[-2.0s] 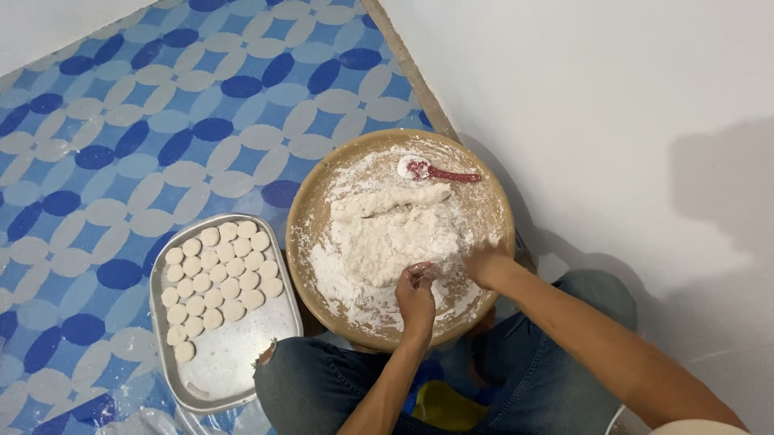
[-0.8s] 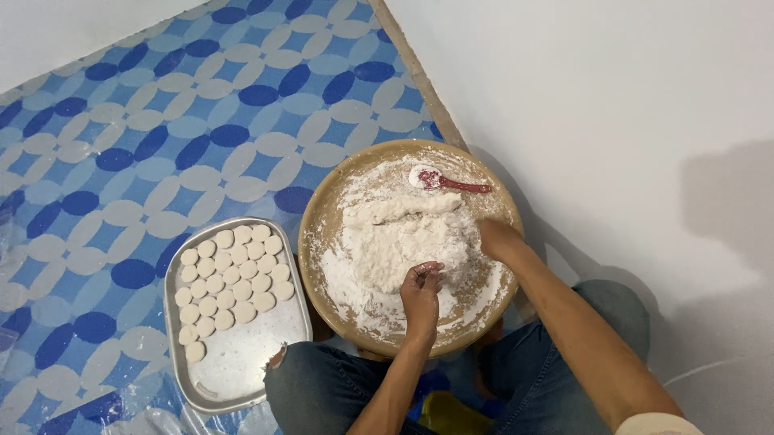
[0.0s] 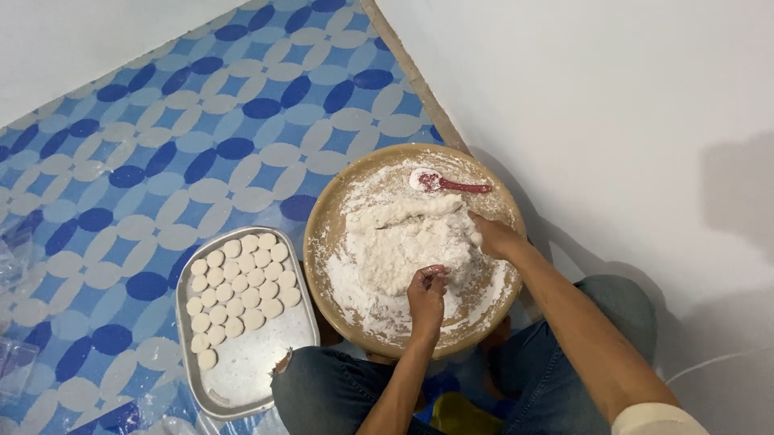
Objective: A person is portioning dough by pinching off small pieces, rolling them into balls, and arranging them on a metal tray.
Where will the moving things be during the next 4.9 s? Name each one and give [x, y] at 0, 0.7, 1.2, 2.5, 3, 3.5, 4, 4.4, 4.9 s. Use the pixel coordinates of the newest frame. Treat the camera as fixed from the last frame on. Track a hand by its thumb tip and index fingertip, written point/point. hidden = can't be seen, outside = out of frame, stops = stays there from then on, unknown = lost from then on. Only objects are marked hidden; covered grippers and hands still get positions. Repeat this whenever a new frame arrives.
small white dough piece: hidden hidden [432, 270] hidden [391, 274] [382, 254] [372, 234] [365, 219] [350, 223]
left hand: [441, 275]/[443, 269] [438, 260]/[439, 258] [428, 264]/[430, 243] [340, 290]/[378, 244] [345, 252]/[389, 230] [311, 238]/[352, 203] [324, 209]/[382, 181] [367, 219]/[350, 196] [361, 223]/[342, 205]
right hand: [485, 243]/[470, 215] [484, 245]/[474, 224] [437, 231]/[432, 221] [368, 340]/[335, 297] [388, 254]/[359, 215] [351, 330]/[318, 252] [367, 199]/[362, 139] [390, 173]/[363, 169] [350, 247]/[333, 210]

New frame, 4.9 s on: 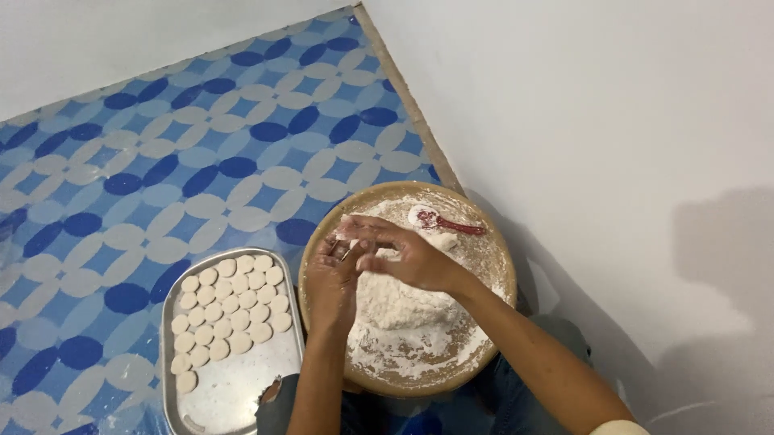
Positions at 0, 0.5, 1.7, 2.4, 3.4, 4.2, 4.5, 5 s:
small white dough piece: [354, 245] [370, 240] [380, 236] [376, 233] [381, 228] [373, 228] [377, 226] [377, 233]
left hand: [364, 246]/[346, 227] [370, 247]/[349, 226] [374, 239]/[360, 227] [369, 239]/[363, 228] [369, 242]/[357, 225] stops
right hand: [355, 268]/[341, 231] [371, 256]/[361, 225] [384, 247]/[388, 218] [385, 249]/[385, 215] [384, 235]/[396, 195] [384, 236]/[391, 207] [388, 236]/[395, 210] [386, 241]/[387, 213]

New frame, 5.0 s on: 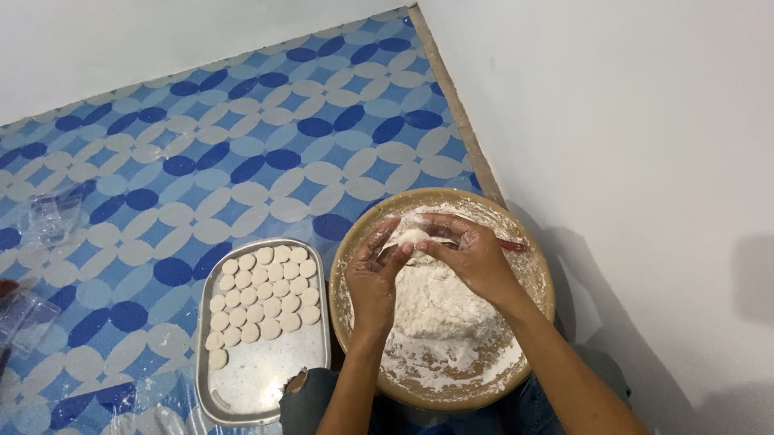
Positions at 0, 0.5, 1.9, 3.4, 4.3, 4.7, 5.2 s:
left hand: [411, 249]/[391, 225] [416, 253]/[407, 241] [407, 248]/[389, 224] [395, 244]/[392, 235] [407, 246]/[394, 232] [410, 254]/[398, 236] [400, 251]/[385, 232]
right hand: [421, 249]/[424, 220] [430, 248]/[435, 210] [422, 241]/[418, 223] [446, 231]/[441, 198] [426, 246]/[426, 223] [431, 241]/[438, 210] [423, 248]/[423, 226]

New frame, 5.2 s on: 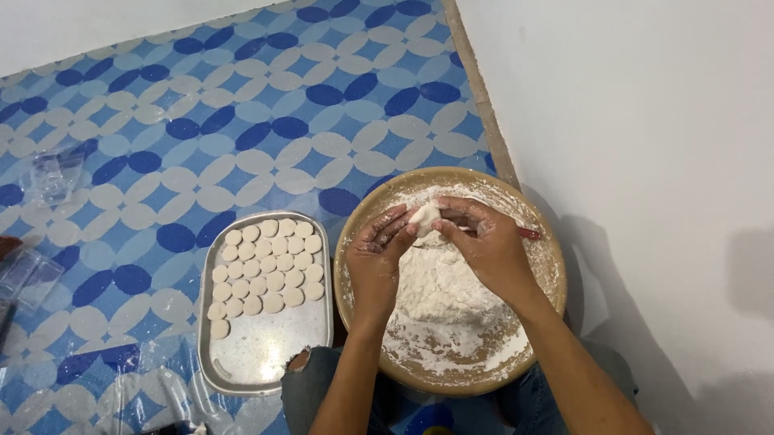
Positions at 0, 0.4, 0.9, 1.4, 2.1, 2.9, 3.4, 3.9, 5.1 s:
small white dough piece: [424, 219] [430, 220] [428, 222] [425, 209] [414, 220] [357, 212] [371, 208] [393, 219] [397, 221]
left hand: [414, 229]/[398, 209] [427, 236]/[407, 208] [444, 244]/[419, 209] [432, 234]/[403, 204] [422, 225]/[409, 204] [343, 208]/[354, 199] [344, 203]/[364, 195] [366, 206]/[386, 197] [372, 219]/[388, 211]
right hand: [438, 228]/[439, 205] [447, 220]/[446, 205] [445, 220]/[443, 206] [447, 226]/[440, 194] [440, 238]/[416, 221] [382, 314]/[385, 281] [385, 339]/[394, 302] [452, 234]/[423, 214] [407, 272]/[411, 215]

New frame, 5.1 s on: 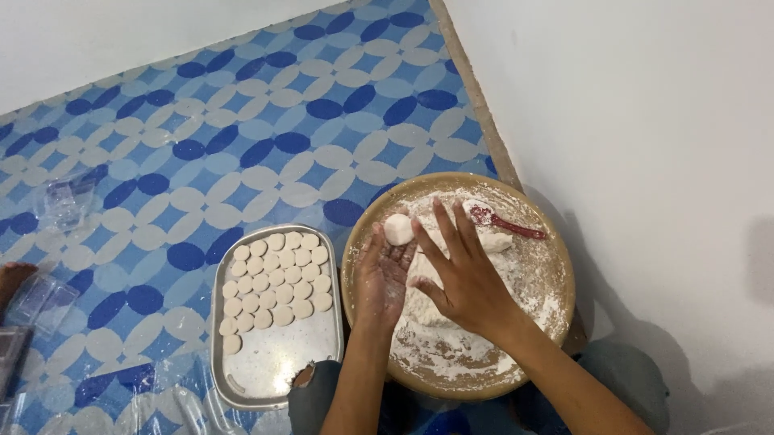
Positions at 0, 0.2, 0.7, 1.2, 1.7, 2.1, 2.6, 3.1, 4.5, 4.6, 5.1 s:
small white dough piece: [398, 230] [406, 228] [428, 244] [408, 233] [393, 235] [395, 241] [406, 239] [418, 248] [423, 252] [427, 253] [452, 219]
left hand: [373, 229]/[389, 221] [373, 233]/[394, 227] [405, 231]/[410, 214] [392, 231]/[407, 215] [369, 240]/[386, 221] [351, 229]/[397, 211] [382, 230]/[402, 213] [397, 234]/[419, 219] [434, 261]/[415, 215] [429, 257]/[407, 213] [395, 235]/[406, 217]
right hand: [410, 280]/[411, 223] [399, 291]/[406, 228] [418, 269]/[422, 238] [425, 267]/[415, 225] [399, 282]/[396, 228] [393, 286]/[389, 234] [402, 281]/[391, 236] [417, 257]/[418, 214] [424, 251]/[414, 237] [428, 251]/[424, 235] [468, 206]/[473, 197]

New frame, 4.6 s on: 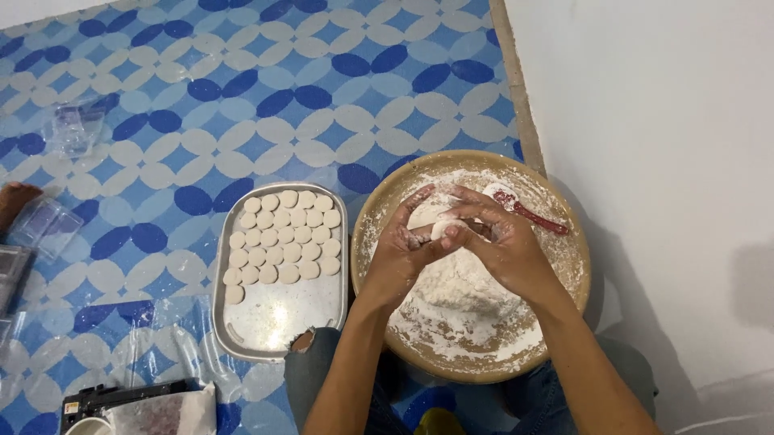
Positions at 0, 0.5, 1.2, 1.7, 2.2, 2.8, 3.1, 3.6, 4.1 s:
small white dough piece: [449, 232] [479, 200] [482, 200] [482, 203] [467, 213] [484, 258] [504, 262] [500, 271] [477, 235]
left hand: [451, 238]/[432, 188] [416, 209]/[429, 192] [422, 219]/[425, 197] [434, 220]/[431, 209] [430, 214]/[429, 198] [460, 230]/[456, 211] [456, 236]/[459, 224] [450, 234]/[451, 227] [431, 216]/[443, 206]
right hand: [452, 230]/[448, 214] [500, 188]/[503, 179] [504, 189]/[499, 179] [506, 191]/[498, 186] [469, 220]/[470, 188] [492, 195]/[465, 224] [520, 181]/[456, 229] [508, 191]/[450, 233] [517, 187]/[486, 198]

